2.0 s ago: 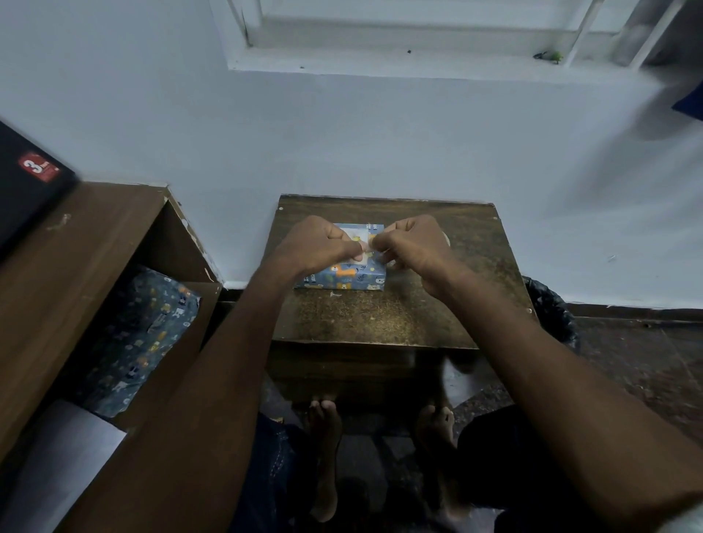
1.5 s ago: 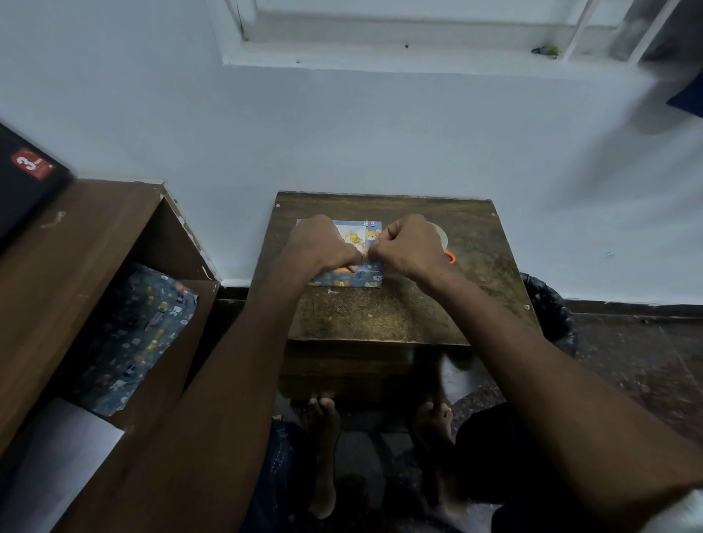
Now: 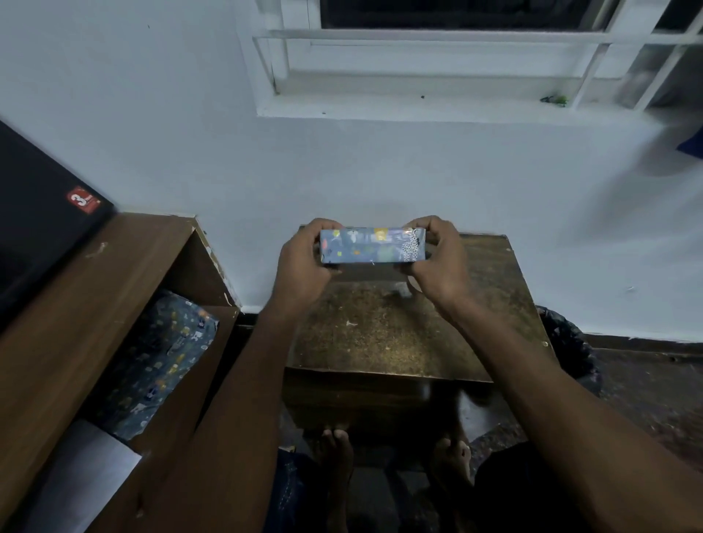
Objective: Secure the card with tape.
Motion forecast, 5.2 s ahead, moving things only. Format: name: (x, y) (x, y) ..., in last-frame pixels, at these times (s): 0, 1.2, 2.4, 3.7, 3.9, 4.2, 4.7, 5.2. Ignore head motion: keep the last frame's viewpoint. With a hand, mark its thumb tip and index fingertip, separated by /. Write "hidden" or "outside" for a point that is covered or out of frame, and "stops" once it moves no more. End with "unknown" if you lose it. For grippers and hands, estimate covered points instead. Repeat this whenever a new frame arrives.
blue wrapped gift box with birthday card: (372, 245) (379, 259) (363, 281) (363, 267) (374, 267) (387, 269) (390, 266) (376, 264)
roll of clear tape: hidden hidden hidden (460, 279) (467, 286) (480, 275) stops
left hand: (334, 274)/(336, 237) (322, 237)/(344, 255) (353, 320)/(333, 244) (420, 295)/(423, 260) (415, 294)/(402, 232) (394, 299)/(377, 233) (394, 232)/(388, 251) (355, 210)/(359, 243)
right hand: (400, 268)/(407, 235) (416, 242)/(401, 245) (411, 281)/(403, 254) (455, 283)/(465, 291) (454, 281)/(468, 293) (444, 274)/(475, 285) (433, 256)/(440, 266) (395, 283)/(402, 291)

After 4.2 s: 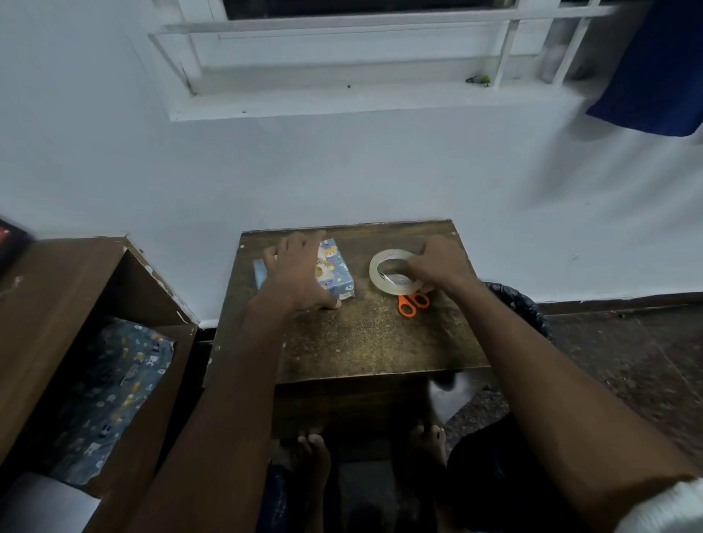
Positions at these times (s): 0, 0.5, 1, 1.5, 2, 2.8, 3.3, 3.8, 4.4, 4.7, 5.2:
blue wrapped gift box with birthday card: (321, 271) (318, 269) (304, 268) (293, 258) (321, 263) (307, 255) (313, 255) (316, 274) (317, 273) (314, 275) (309, 255)
roll of clear tape: (395, 271) (364, 276) stops
orange-handled scissors: (409, 299) (409, 299) (409, 299) (409, 299) (409, 299) (409, 299) (409, 299) (409, 299) (385, 301) (374, 302) (346, 312)
left hand: (342, 298)/(318, 232) (329, 230)/(328, 251) (285, 213)/(299, 246) (284, 215)/(301, 234) (316, 221)/(334, 236) (261, 224)/(300, 231) (290, 220)/(317, 225) (339, 256)/(332, 215) (312, 251)/(324, 218) (312, 254)/(315, 221) (337, 293)/(302, 217)
right hand: (390, 267)/(420, 274) (372, 251)/(381, 260) (335, 283)/(344, 291) (391, 257)/(384, 257) (390, 264)/(391, 267) (351, 250)/(347, 224) (349, 239)/(344, 224) (394, 264)/(397, 270) (404, 290)/(407, 282) (393, 292)/(395, 286) (366, 301)/(365, 294)

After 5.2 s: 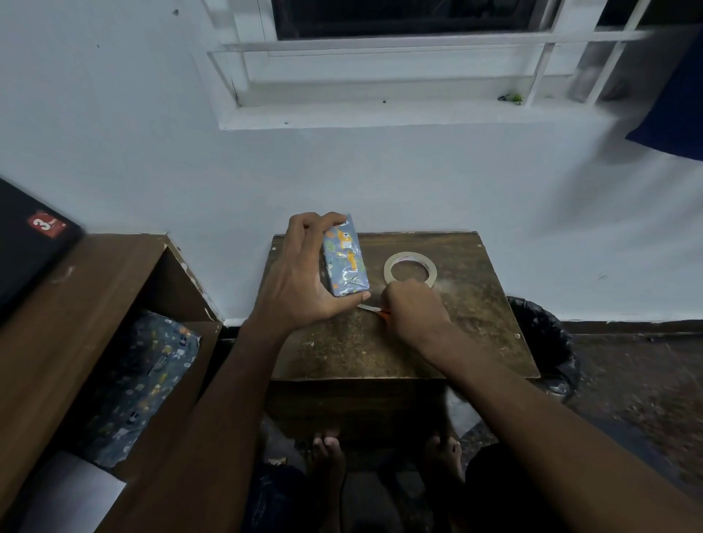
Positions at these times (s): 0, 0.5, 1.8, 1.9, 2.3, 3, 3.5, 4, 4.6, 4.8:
blue wrapped gift box with birthday card: (344, 258) (341, 258) (340, 254) (340, 254) (341, 255) (343, 254) (344, 255) (346, 254) (348, 253) (336, 243)
orange-handled scissors: (380, 312) (392, 274) (370, 269) (370, 268) (368, 269) (369, 262) (369, 264) (370, 264) (374, 263) (411, 257)
left hand: (368, 295)/(339, 222) (365, 292)/(334, 233) (364, 286)/(329, 223) (364, 286)/(329, 223) (363, 286)/(330, 225) (367, 281)/(329, 223) (366, 284)/(330, 224) (369, 281)/(333, 224) (369, 282)/(333, 223) (361, 276)/(320, 216)
right hand: (392, 306)/(392, 300) (396, 281)/(394, 282) (381, 284)/(365, 267) (380, 284)/(366, 266) (378, 284)/(370, 272) (378, 273)/(382, 268) (376, 278)/(375, 268) (377, 274)/(380, 266) (382, 273)/(381, 262) (413, 271)/(412, 265)

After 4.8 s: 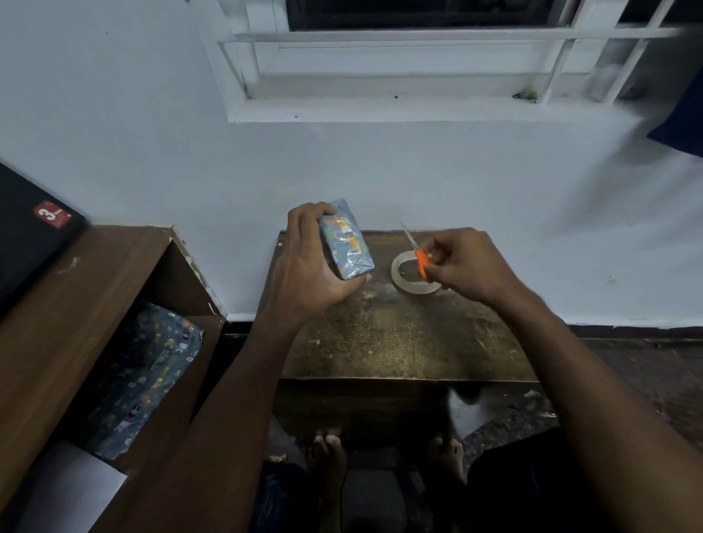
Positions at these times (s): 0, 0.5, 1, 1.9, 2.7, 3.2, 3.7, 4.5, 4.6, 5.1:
blue wrapped gift box with birthday card: (345, 241) (353, 227) (364, 226) (371, 254) (367, 258) (354, 257) (354, 257) (376, 261) (378, 261) (355, 264)
roll of clear tape: (415, 273) (415, 273) (413, 258) (463, 294) (481, 262) (453, 305) stops
orange-handled scissors: (421, 256) (405, 319) stops
left hand: (370, 275)/(330, 213) (373, 259)/(340, 199) (382, 259)/(352, 198) (393, 239)/(363, 193) (385, 242)/(363, 200) (372, 246)/(355, 202) (381, 262)/(365, 211) (345, 220)/(347, 222) (346, 226)/(360, 242) (341, 212)/(343, 225)
right hand: (423, 271)/(422, 265) (425, 316)/(417, 318) (424, 283)/(420, 279) (449, 310)/(462, 313) (475, 268)/(473, 271) (429, 253)/(439, 242) (374, 259)/(381, 265) (399, 247)/(379, 238) (403, 247)/(395, 239) (348, 267)/(357, 221)

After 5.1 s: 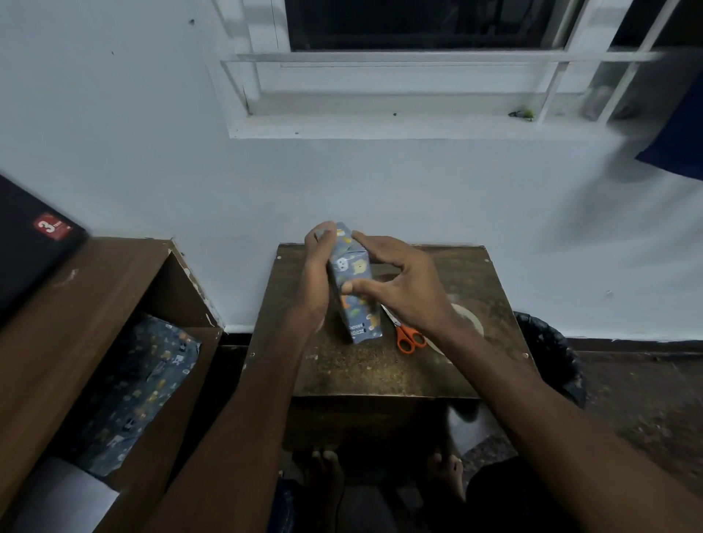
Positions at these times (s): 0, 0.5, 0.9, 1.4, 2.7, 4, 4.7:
blue wrapped gift box with birthday card: (354, 281) (332, 277) (349, 281) (369, 276) (323, 287) stops
roll of clear tape: (460, 324) (460, 324) (460, 324) (460, 324) (460, 324) (470, 361) outside
orange-handled scissors: (405, 334) (405, 334) (405, 334) (405, 334) (405, 334) (454, 322) (552, 424)
left hand: (340, 228)/(342, 240) (322, 243)/(335, 241) (345, 230)/(336, 222) (390, 269)/(372, 218) (392, 314)/(401, 287) (435, 307)/(443, 302) (451, 376)/(464, 370)
right hand: (346, 284)/(356, 237) (346, 273)/(345, 265) (368, 257)/(361, 249) (408, 263)/(400, 253) (434, 300)/(431, 295) (468, 313)/(457, 328) (561, 412)/(550, 412)

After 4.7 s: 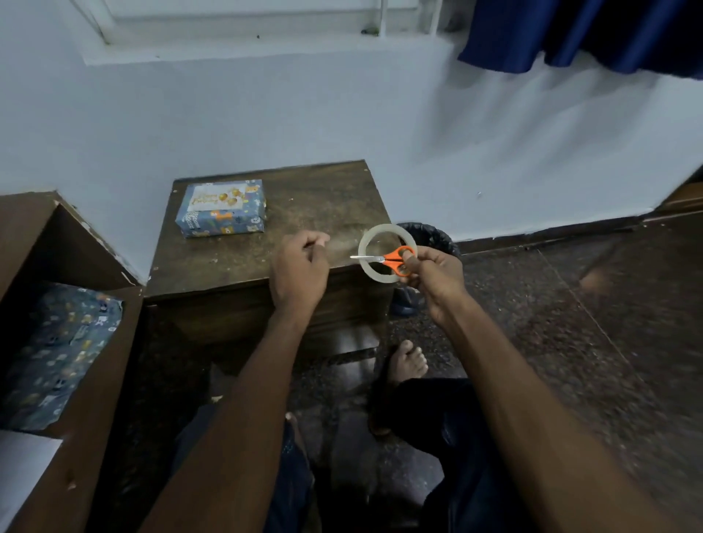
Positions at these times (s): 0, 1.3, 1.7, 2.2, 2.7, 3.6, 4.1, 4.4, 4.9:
roll of clear tape: (387, 253) (380, 265) (398, 269) (406, 298) (388, 302) (359, 296) (361, 288) stops
orange-handled scissors: (391, 259) (384, 274) (401, 276) (411, 302) (392, 304) (360, 299) (361, 290) stops
wooden cabinet door: (269, 322) (264, 322) (265, 328) (268, 341) (273, 364) (271, 360) (271, 360) (271, 360) (286, 338)
left hand: (318, 242)/(329, 236) (341, 261)/(351, 256) (349, 269)/(360, 263) (360, 293)/(360, 292) (367, 318)/(356, 323) (349, 316)/(321, 262) (348, 315)/(323, 262) (348, 311)/(322, 261) (355, 269)/(328, 233)
right hand: (404, 256)/(398, 259) (400, 273)/(395, 270) (414, 278)/(411, 276) (424, 307)/(421, 301) (405, 305)/(399, 301) (370, 319)/(367, 312) (389, 304)/(366, 314) (388, 301)/(361, 303) (450, 277)/(425, 290)

